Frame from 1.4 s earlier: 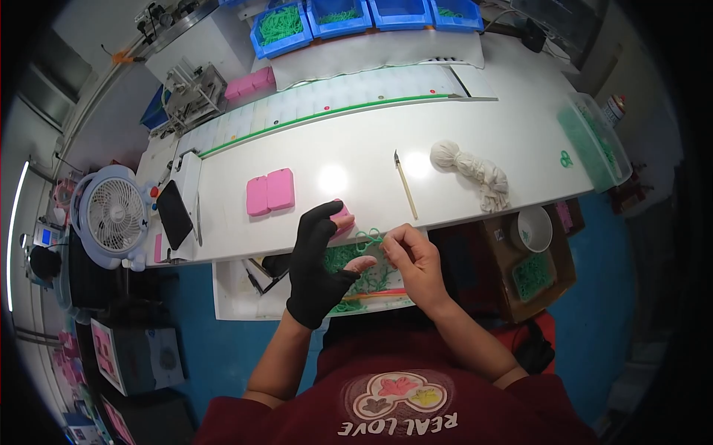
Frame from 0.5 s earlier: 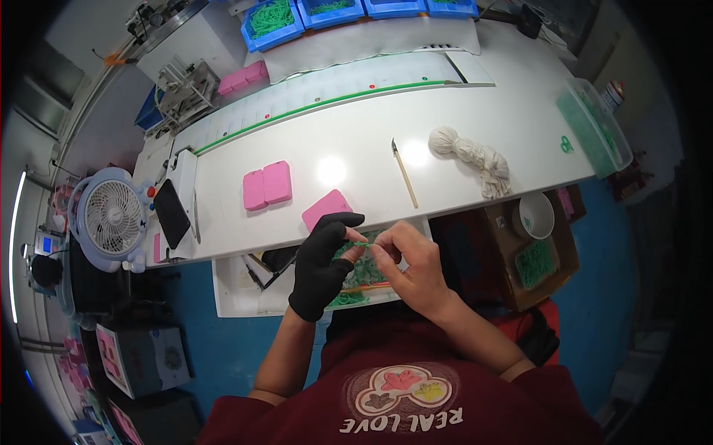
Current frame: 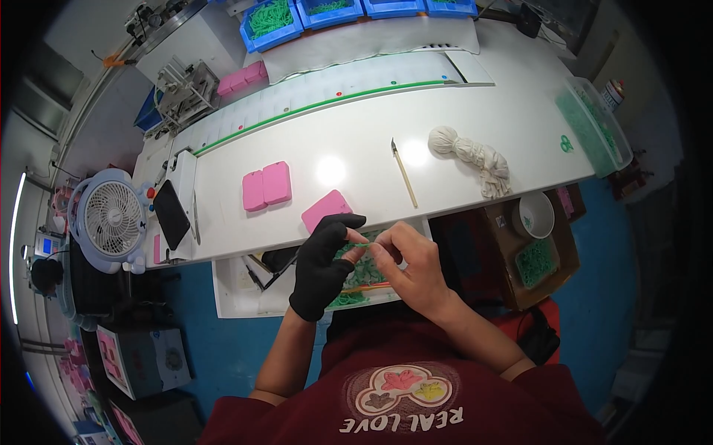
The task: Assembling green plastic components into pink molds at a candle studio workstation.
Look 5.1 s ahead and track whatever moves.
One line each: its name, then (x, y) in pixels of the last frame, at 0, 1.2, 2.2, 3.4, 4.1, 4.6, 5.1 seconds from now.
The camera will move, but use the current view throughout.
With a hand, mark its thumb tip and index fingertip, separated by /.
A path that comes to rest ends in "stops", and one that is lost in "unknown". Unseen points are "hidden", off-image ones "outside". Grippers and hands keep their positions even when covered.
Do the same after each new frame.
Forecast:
pink silicone mold: (326, 209) (326, 209) (326, 209) (322, 219) (320, 218) (342, 224) (352, 242)
small green molded piece: (363, 245) (367, 246) (363, 242) (476, 155) hidden hidden hidden
left hand: (362, 254)/(362, 243) (360, 256)/(358, 244) (360, 257)/(352, 239) (313, 241)/(301, 225) (324, 241)/(305, 204) (350, 245)/(334, 211) (355, 231)/(337, 223)
right hand: (374, 250)/(381, 249) (378, 245)/(377, 251) (381, 243)/(379, 244) (493, 172)/(497, 170) (629, 132)/(630, 129) (407, 215)/(398, 221) (373, 233)/(370, 238)

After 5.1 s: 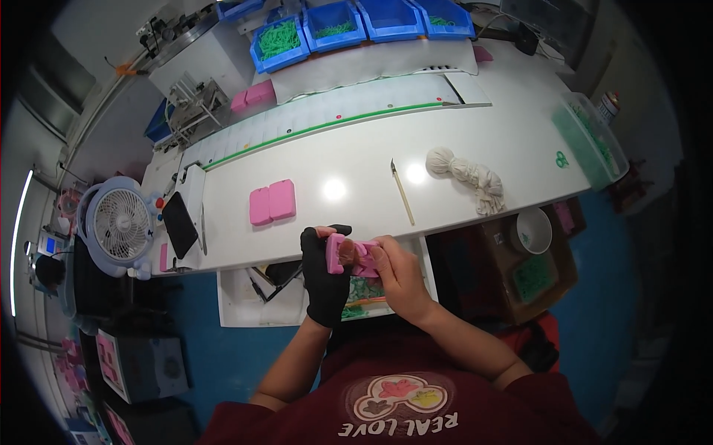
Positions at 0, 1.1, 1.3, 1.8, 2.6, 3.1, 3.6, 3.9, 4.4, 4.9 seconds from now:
pink silicone mold: (352, 256) (354, 260) (353, 260) (364, 255) (372, 261) (361, 268) (364, 257) (385, 261) (361, 113) (395, 93)
left hand: (355, 245)/(339, 238) (353, 254)/(344, 247) (351, 252)/(342, 245) (361, 255)/(355, 238) (376, 274)/(367, 248) (352, 254)/(360, 250) (348, 243)/(357, 236) (386, 291)/(389, 236) (364, 137)/(360, 103) (398, 109)/(392, 84)
right hand: (373, 248)/(370, 253) (366, 245)/(371, 251) (364, 249)/(367, 250) (371, 252)/(374, 246) (378, 243)/(382, 249) (364, 271)/(371, 256) (359, 260)/(370, 243) (379, 247)/(385, 244) (445, 197)/(441, 201) (437, 207)/(440, 209)

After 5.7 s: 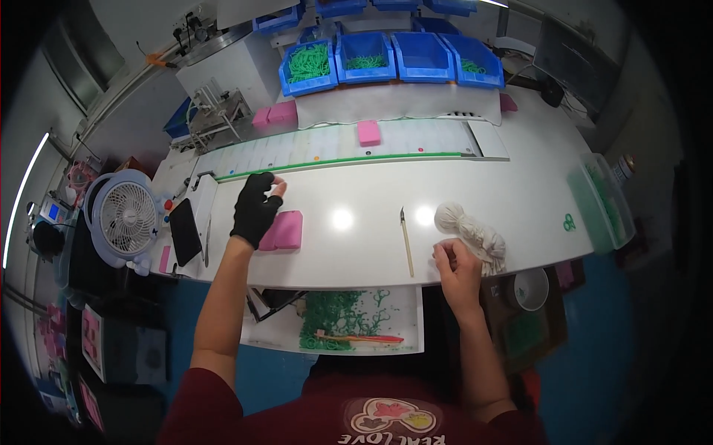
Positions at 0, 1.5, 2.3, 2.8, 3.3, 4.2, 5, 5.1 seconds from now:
pink silicone mold: (289, 229) (377, 285) (393, 296) (370, 304) (369, 309) (346, 320) (343, 307) (344, 307)
small green molded piece: hidden hidden (398, 291) (374, 300) (372, 306) (352, 317) (351, 305) (353, 305)
left hand: (289, 187)/(281, 183) (372, 299)/(369, 285) (369, 298)/(368, 292) (375, 320)/(365, 283) (371, 323)/(365, 291) (370, 330)/(349, 290) (339, 326)/(351, 282) (343, 328)/(352, 282)
right hand: (436, 250)/(439, 252) (381, 294)/(375, 278) (407, 290)/(402, 275) (387, 292)/(371, 290) (382, 306)/(383, 308) (366, 308)/(361, 312) stops

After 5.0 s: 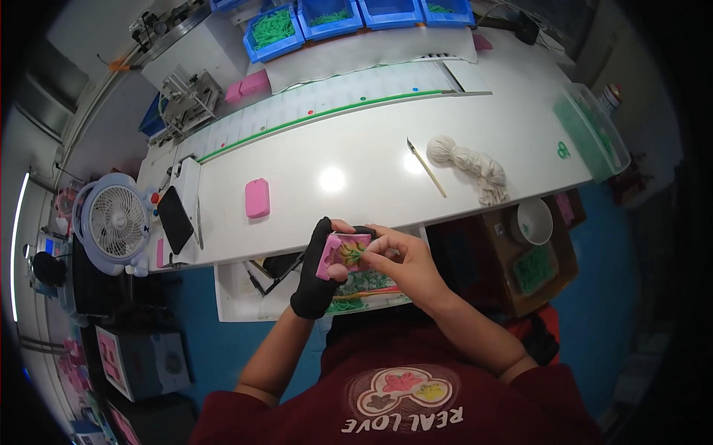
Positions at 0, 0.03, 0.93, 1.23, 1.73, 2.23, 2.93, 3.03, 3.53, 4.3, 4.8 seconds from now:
pink silicone mold: (343, 255) (344, 255) (343, 249) (321, 228) (328, 209) stops
small green molded piece: (352, 254) (353, 254) (359, 249) (374, 228) (369, 247) (368, 258) (370, 259) (371, 258) (371, 259) (370, 255) (366, 252)
left hand: (342, 274)/(347, 230) (347, 276)/(348, 230) (365, 259)/(344, 220) (340, 233)/(309, 209) (369, 265)/(363, 237) (363, 269)/(363, 255) (364, 268)/(363, 257) (365, 268)/(362, 257) (364, 268)/(361, 257) (369, 268)/(360, 256) (365, 263)/(356, 251)
right hand: (365, 258)/(366, 255) (364, 258)/(365, 256) (365, 249)/(363, 249) (386, 233)/(381, 230) (388, 251)/(391, 246) (382, 259)/(387, 255) (383, 260)/(382, 256) (383, 260)/(381, 257) (382, 260)/(379, 258) (384, 256)/(383, 249) (381, 253)/(382, 248)

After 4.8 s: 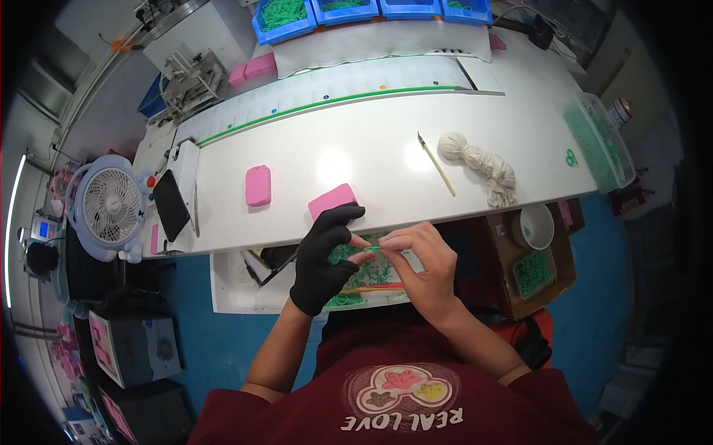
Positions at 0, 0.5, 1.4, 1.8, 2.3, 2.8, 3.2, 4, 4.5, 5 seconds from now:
left hand: (370, 259)/(361, 246) (369, 257)/(360, 245) (372, 263)/(366, 237) (369, 259)/(364, 246) (368, 263)/(365, 251) (368, 267)/(365, 255) (369, 269)/(366, 257) (374, 283)/(363, 246) (369, 272)/(364, 254) (376, 288)/(362, 248)
right hand: (387, 250)/(389, 245) (387, 247)/(389, 243) (387, 250)/(391, 246) (384, 253)/(386, 247) (384, 257)/(385, 253) (385, 259)/(385, 255) (385, 261)/(388, 258) (387, 260)/(389, 253) (384, 259)/(380, 260) (386, 258)/(384, 255)

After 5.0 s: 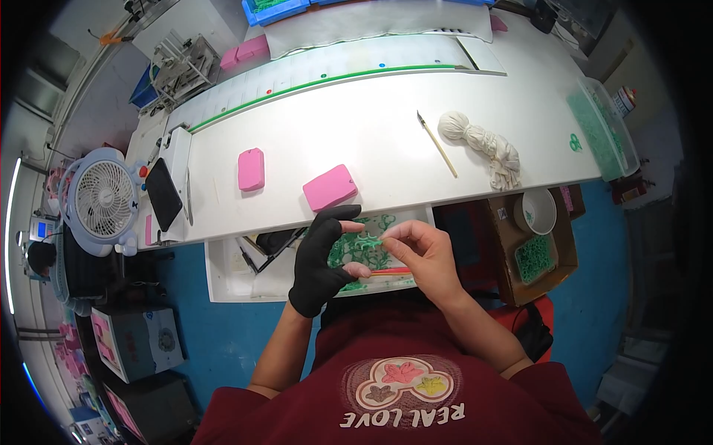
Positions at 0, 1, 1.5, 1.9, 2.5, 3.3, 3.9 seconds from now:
small green molded piece: (370, 241) (362, 244) (363, 241) (375, 244) (371, 252) (312, 265) (357, 264)
knotted white cloth pouch: (482, 142) (482, 142) (482, 142) (489, 129) (486, 127) stops
left hand: (375, 274)/(360, 232) (354, 252)/(353, 239) (365, 249)/(361, 239) (372, 251)/(368, 241) (371, 261)/(367, 252) (311, 271)/(305, 260) (349, 270)/(346, 260)
right hand: (385, 242)/(383, 239) (386, 237)/(386, 235) (498, 135)/(510, 128) (498, 133)/(511, 124) (493, 131)/(505, 116) (228, 196)/(227, 192) (369, 266)/(367, 258)

